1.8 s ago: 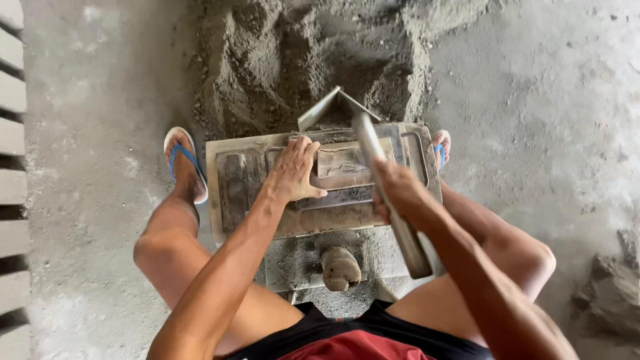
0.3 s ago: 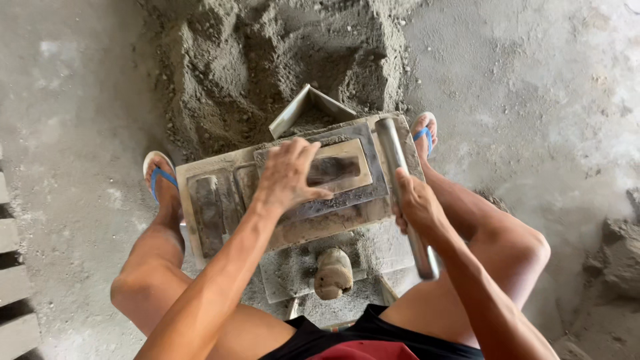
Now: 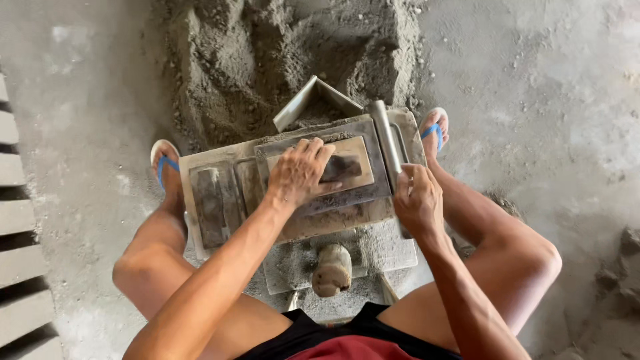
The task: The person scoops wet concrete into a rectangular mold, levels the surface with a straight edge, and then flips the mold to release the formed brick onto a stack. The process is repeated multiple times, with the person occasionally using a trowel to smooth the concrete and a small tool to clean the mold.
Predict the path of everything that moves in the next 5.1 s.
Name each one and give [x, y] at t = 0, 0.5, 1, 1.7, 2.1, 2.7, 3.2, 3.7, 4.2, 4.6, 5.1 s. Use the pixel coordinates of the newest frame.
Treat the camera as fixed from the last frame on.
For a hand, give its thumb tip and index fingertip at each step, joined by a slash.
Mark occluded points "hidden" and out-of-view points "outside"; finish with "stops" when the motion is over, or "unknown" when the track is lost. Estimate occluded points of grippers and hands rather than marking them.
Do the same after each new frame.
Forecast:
wooden tamper block with dark handle: [326, 168] [283, 157] [93, 303] hidden hidden hidden hidden hidden hidden hidden [206, 293]
flat metal scraper plate: hidden hidden hidden hidden hidden [561, 303] [501, 309] [497, 252] [562, 317] [558, 204] [400, 192]
left hand: [344, 194]/[323, 160] [301, 185]/[284, 156] [125, 303]/[93, 288] [195, 177]/[188, 156] [305, 185]/[306, 156] [493, 157]/[483, 124] [589, 300]/[568, 290] [628, 245]/[588, 228] outside [435, 157]/[433, 137] [292, 178]/[289, 155]
right hand: [401, 178]/[399, 172] [326, 178]/[310, 144] [110, 294]/[83, 283] [221, 208]/[205, 194] [319, 164]/[314, 134] [632, 229]/outside [509, 320]/[509, 325] [486, 254]/[487, 257] [566, 325]/[572, 325] [540, 227]/[556, 219] [385, 206]/[398, 196]

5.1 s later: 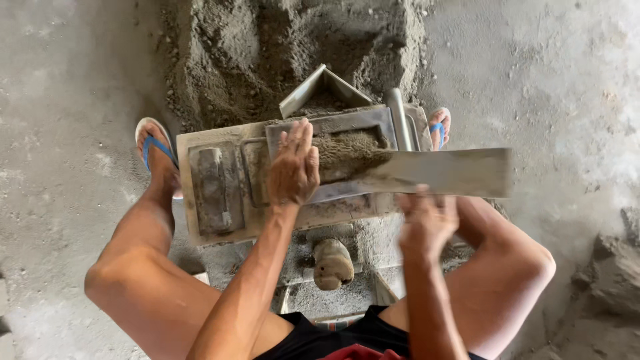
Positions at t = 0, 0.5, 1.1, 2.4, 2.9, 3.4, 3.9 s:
flat metal scraper plate: [430, 173] [303, 171] [367, 148] [339, 149] [321, 167] [308, 173] [390, 156]
left hand: [315, 152]/[312, 128] [244, 138]/[245, 110] [308, 143]/[305, 120] [235, 160]/[237, 129] [292, 150]/[288, 125] [306, 152]/[294, 125] [309, 109]/[329, 82]
right hand: [415, 187]/[428, 177] [313, 174]/[328, 157] [376, 151]/[412, 104] [347, 167]/[358, 160] [341, 173]/[358, 150] [327, 187]/[329, 176] [414, 173]/[413, 165]

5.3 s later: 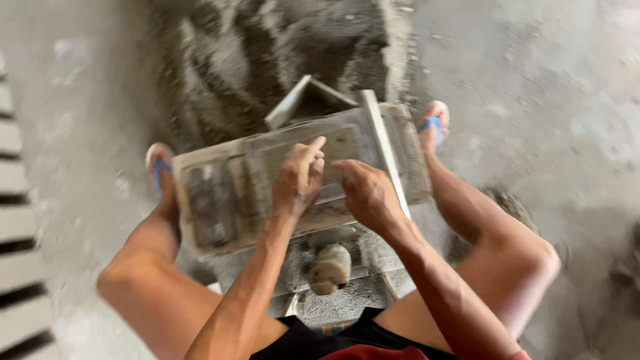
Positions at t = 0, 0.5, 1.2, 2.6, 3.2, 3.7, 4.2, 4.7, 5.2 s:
steel pipe: [386, 157] [386, 157] [388, 161] [404, 166] [355, 175] [344, 185] [342, 178] [364, 144] [341, 189]
dark metal press lid with raised grip: [211, 205] [204, 197] [322, 162] [321, 157] [318, 158] [318, 166] [321, 158] [315, 162] [320, 158]
left hand: [320, 164]/[326, 144] [215, 187]/[191, 201] [337, 181]/[323, 154] [346, 176]/[336, 137] [314, 198]/[293, 145] [310, 201]/[292, 148] [312, 195]/[293, 146] [309, 201]/[288, 151] [305, 200]/[288, 152]
right hand: [351, 184]/[347, 182] [325, 185]/[320, 167] [408, 170]/[402, 176] [401, 153]/[393, 156] [332, 160]/[333, 187] [315, 170]/[327, 201] [314, 172]/[327, 194] [316, 179]/[326, 172] [314, 175]/[322, 202]

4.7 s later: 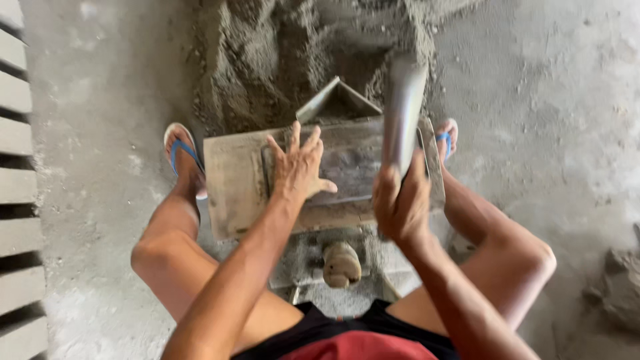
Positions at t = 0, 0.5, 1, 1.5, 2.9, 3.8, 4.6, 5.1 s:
steel pipe: [399, 150] [361, 189] [372, 190] [370, 193] [425, 171] stops
rectangular metal brick mold with handles: [338, 165] [338, 165] [338, 165] [338, 165] [355, 196] [364, 286] [340, 250] [340, 250]
dark metal press lid with raised grip: [340, 162] [345, 159] [348, 158] [354, 161] [355, 194] [363, 289] [359, 279] [359, 279]
freshly molded concrete brick: hidden hidden hidden hidden hidden [361, 249] [357, 272] [357, 272]
left hand: [336, 198]/[321, 150] [332, 196]/[320, 151] [333, 194]/[319, 149] [337, 193]/[321, 149] [275, 176]/[278, 186] [286, 248]/[290, 262] [286, 260]/[288, 266] [189, 179]/[194, 163]
right hand: [374, 176]/[378, 170] [349, 174]/[351, 199] [360, 177]/[361, 201] [357, 185]/[362, 203] [415, 153]/[410, 158] [442, 251]/[436, 261] [410, 253]/[408, 255] [244, 244]/[228, 234]

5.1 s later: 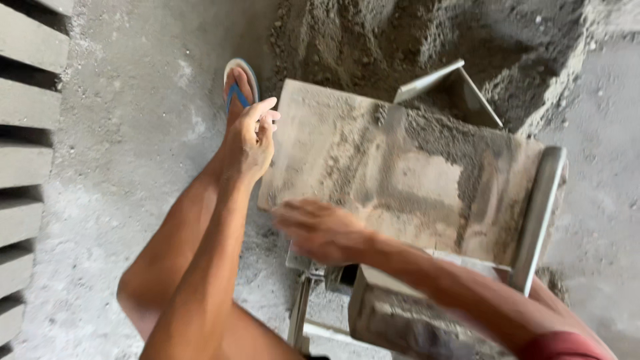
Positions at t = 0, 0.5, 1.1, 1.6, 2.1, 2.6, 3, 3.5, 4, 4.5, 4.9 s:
dark metal press lid with raised grip: [425, 325] [425, 325] [425, 325] [422, 324] [426, 330] [328, 170] [304, 158] [313, 150] [313, 150] hidden hidden
freshly molded concrete brick: [415, 295] [415, 295] [415, 295] [415, 295] [415, 295] [415, 295] [415, 295] [407, 305] [412, 280] hidden hidden
left hand: [266, 123]/[278, 104] [252, 67]/[259, 51] [355, 111]/[363, 103] outside/[448, 334] outside/[457, 340] [357, 183]/[336, 172] [336, 155]/[302, 140] [361, 265]/[365, 274] [362, 236]/[362, 245] unknown
right hand: [311, 235]/[295, 215] [308, 219]/[277, 189] [438, 109]/[447, 79] outside/[522, 339] outside [376, 173]/[381, 128] [362, 162]/[362, 120] [518, 329]/[488, 310] [499, 290]/[458, 280] unknown

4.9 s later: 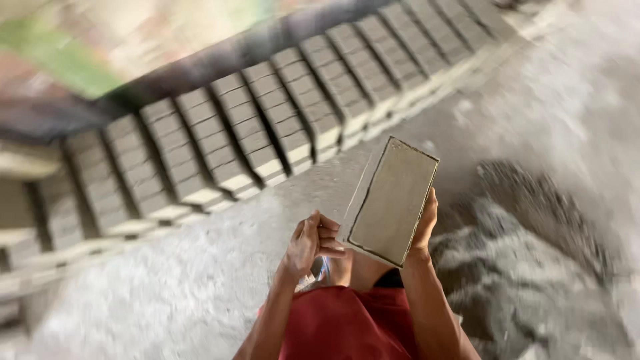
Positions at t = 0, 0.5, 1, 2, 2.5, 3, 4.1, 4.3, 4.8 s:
freshly molded concrete brick: [391, 202] [163, 177] outside outside [4, 175] [8, 174] outside outside hidden
black rectangular base plate: hidden hidden hidden outside [7, 190] [11, 189] [60, 263] [197, 329] outside
left hand: [314, 217]/[337, 234] [103, 198]/[109, 175] outside outside/[0, 190] outside outside [12, 242]/[32, 246] [152, 290]/[151, 293] [359, 358]/[371, 354]
right hand: [425, 183]/[394, 174] [153, 134]/[166, 145] outside outside [10, 160]/[13, 161] [36, 166]/[35, 167] [57, 295]/[102, 282] outside outside

